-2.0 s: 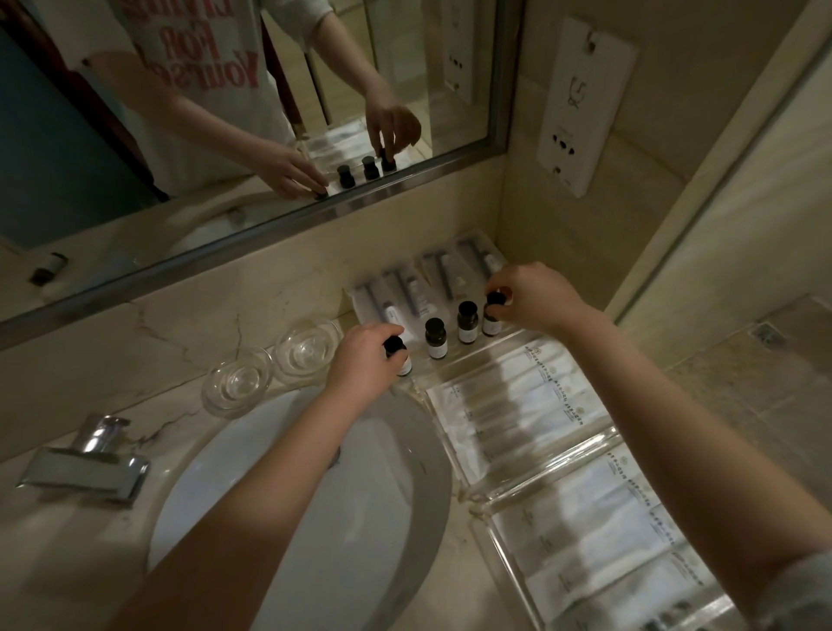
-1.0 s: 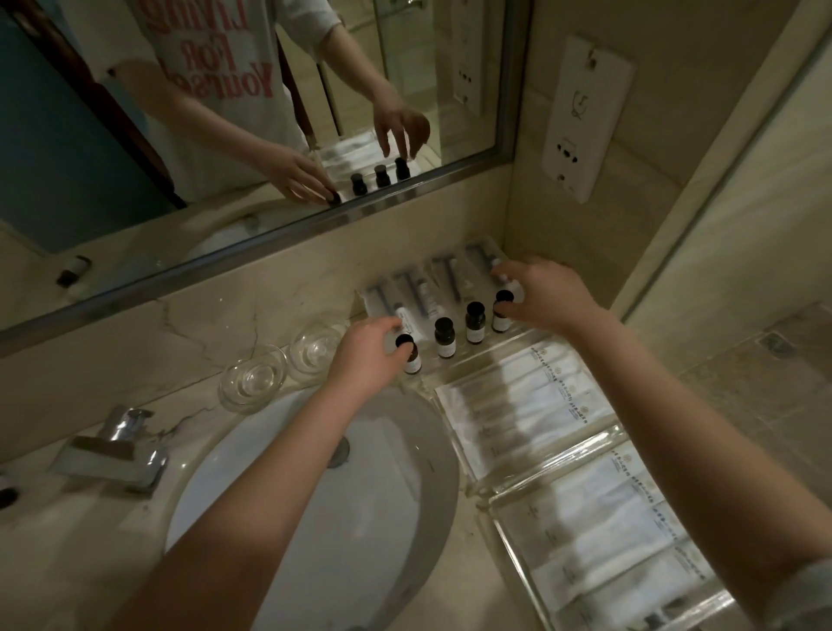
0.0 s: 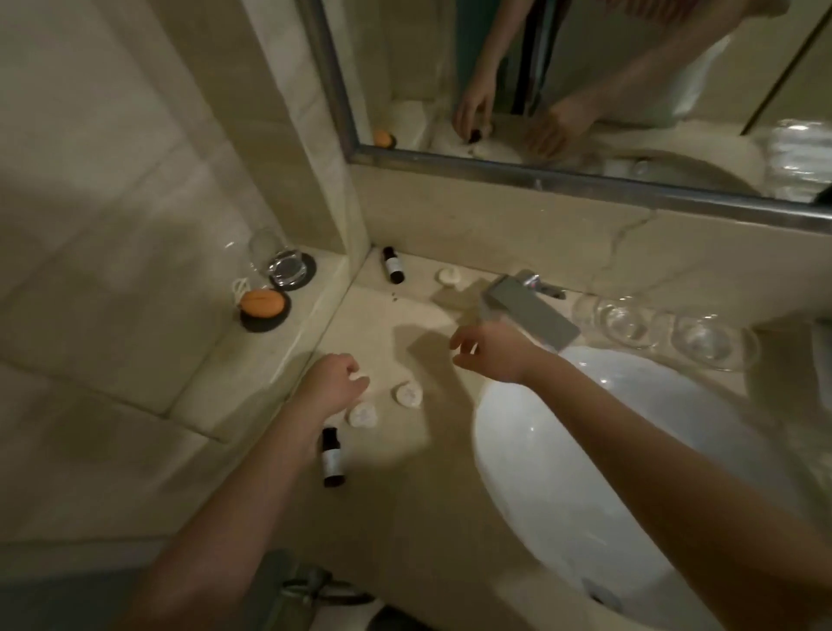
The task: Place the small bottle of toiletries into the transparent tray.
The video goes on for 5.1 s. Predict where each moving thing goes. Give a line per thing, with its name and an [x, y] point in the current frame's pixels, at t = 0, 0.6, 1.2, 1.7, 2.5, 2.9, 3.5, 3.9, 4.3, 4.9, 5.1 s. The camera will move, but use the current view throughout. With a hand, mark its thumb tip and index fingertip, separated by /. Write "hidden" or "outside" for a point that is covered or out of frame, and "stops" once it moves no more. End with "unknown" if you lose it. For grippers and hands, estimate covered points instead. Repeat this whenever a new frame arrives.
small dark bottle with white label: [333, 457] [323, 444] [330, 337] [358, 329] [805, 445] outside outside outside outside outside outside
small dark bottle with white label: [393, 264] [393, 264] [392, 261] [416, 274] outside outside outside outside stops
left hand: [368, 379]/[358, 374] [335, 431]/[319, 431] [338, 320]/[329, 319] [367, 311]/[357, 305] outside/[822, 401] outside outside outside outside outside outside
right hand: [455, 358]/[452, 347] [392, 325]/[393, 315] [386, 259]/[401, 260] [413, 291]/[418, 274] outside outside outside outside outside outside outside

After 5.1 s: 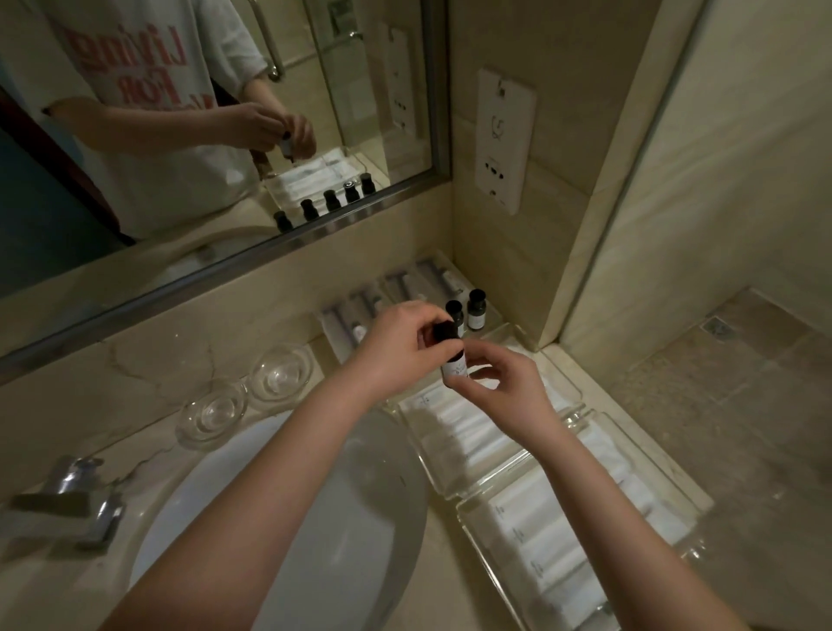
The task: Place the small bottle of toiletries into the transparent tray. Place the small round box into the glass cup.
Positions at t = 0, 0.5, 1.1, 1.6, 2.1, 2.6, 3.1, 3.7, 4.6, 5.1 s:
small dark bottle with white label: [451, 353] [504, 293] [494, 295] stops
small round white box: outside outside outside outside outside outside outside outside [203, 414] [205, 408]
small round white box: outside outside outside outside outside outside outside [41, 586] [231, 397] [227, 397]
left hand: [458, 337]/[457, 325] [379, 352]/[367, 327] [376, 364]/[363, 333] [363, 383]/[334, 345] [191, 560]/[178, 536] outside outside outside [198, 409]/[199, 404] [202, 416]/[199, 394]
right hand: [446, 375]/[444, 351] [494, 308]/[506, 300] [490, 313]/[496, 300] [482, 360]/[495, 335] [245, 519]/[249, 501] outside outside outside/[1, 590] [224, 404]/[223, 387] [224, 407]/[221, 388]

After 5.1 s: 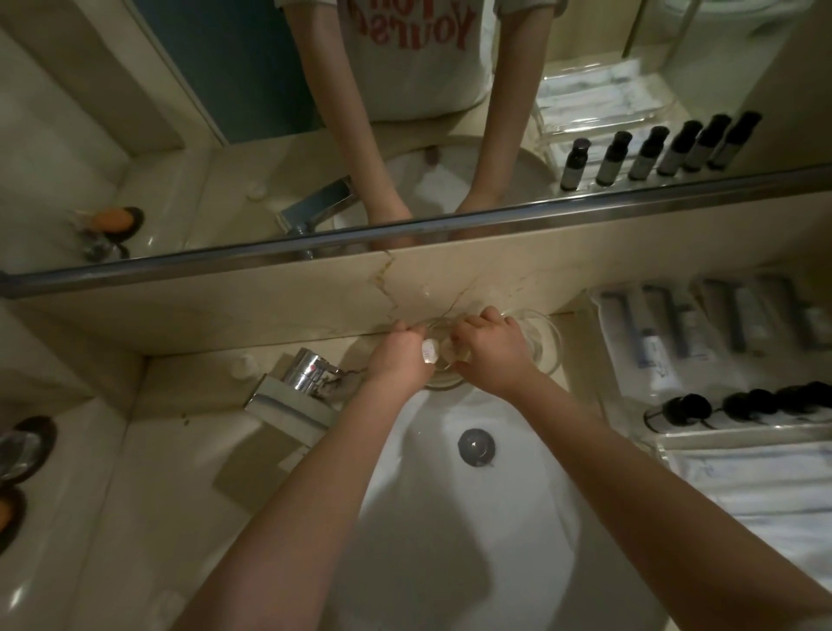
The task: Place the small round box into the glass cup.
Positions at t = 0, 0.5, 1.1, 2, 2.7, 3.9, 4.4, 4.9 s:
small round white box: [166, 606] hidden hidden [131, 497] [118, 464] [436, 391] [501, 343] [511, 341]
small round white box: [243, 367] [243, 367] [243, 367] [237, 368] [214, 385] [547, 357] [536, 346] [535, 346]
left hand: [429, 359]/[425, 331] [403, 348]/[393, 325] [169, 614]/[148, 582] [141, 507]/[125, 488] [137, 469]/[110, 457] [444, 390]/[446, 392] [503, 331]/[497, 327] [516, 346]/[505, 319]
right hand: [456, 362]/[455, 337] [449, 367]/[449, 334] [254, 578]/[244, 555] [211, 393]/[219, 363] [181, 407]/[184, 375] [538, 383]/[537, 347] [551, 367]/[550, 352] [549, 367]/[545, 351]

